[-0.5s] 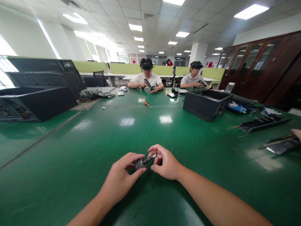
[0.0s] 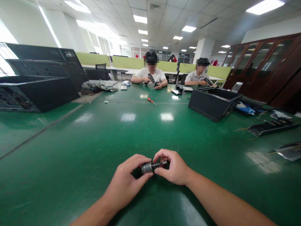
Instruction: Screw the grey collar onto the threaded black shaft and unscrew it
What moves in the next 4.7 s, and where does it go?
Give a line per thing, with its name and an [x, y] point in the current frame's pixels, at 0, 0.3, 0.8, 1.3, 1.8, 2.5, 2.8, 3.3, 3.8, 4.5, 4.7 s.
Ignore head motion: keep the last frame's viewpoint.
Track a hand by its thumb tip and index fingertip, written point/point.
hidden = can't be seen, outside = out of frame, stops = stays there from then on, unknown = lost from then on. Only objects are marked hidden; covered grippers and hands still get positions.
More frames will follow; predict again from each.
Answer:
right hand: [155, 172]/[154, 164] [154, 170]/[154, 167] [153, 171]/[152, 171] [153, 170]/[152, 170] [153, 170]/[153, 168] [152, 168]/[152, 167] stops

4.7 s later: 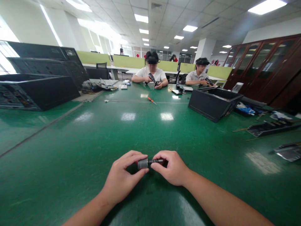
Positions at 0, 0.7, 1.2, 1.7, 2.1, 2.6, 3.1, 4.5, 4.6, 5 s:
grey cylindrical collar with black shaft: [143, 164] [143, 163] [143, 163] [143, 162] [142, 161] [141, 161] [141, 160] [140, 159] stops
small metal coil spring: [158, 161] [158, 160] [159, 160] [159, 159] [159, 159] [159, 159] [160, 157] stops
left hand: [146, 167]/[148, 159] [146, 166]/[148, 158] [146, 167]/[148, 158] [146, 166]/[147, 157] [145, 166]/[146, 156] [145, 165]/[146, 156] [144, 165]/[146, 156] stops
right hand: [152, 165]/[153, 165] [153, 164]/[153, 165] [154, 164]/[154, 164] [153, 164]/[154, 164] [154, 163]/[154, 163] [155, 163]/[155, 163] [156, 162]/[156, 162] [157, 160]/[157, 161] stops

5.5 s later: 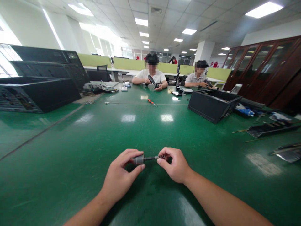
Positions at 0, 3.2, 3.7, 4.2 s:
right hand: [158, 160]/[159, 160] [151, 171]/[144, 170] [151, 173]/[144, 171] [153, 176]/[149, 167]

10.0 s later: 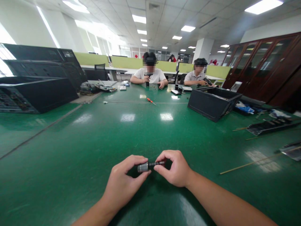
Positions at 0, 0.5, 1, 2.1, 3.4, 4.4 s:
small metal coil spring: [159, 163] [160, 163] [160, 162] [161, 161] [163, 158] [164, 157]
right hand: [155, 168]/[157, 167] [155, 167]/[157, 167] [156, 167]/[157, 166] [157, 166]/[159, 166] [159, 162]/[160, 163] [160, 161]/[161, 162]

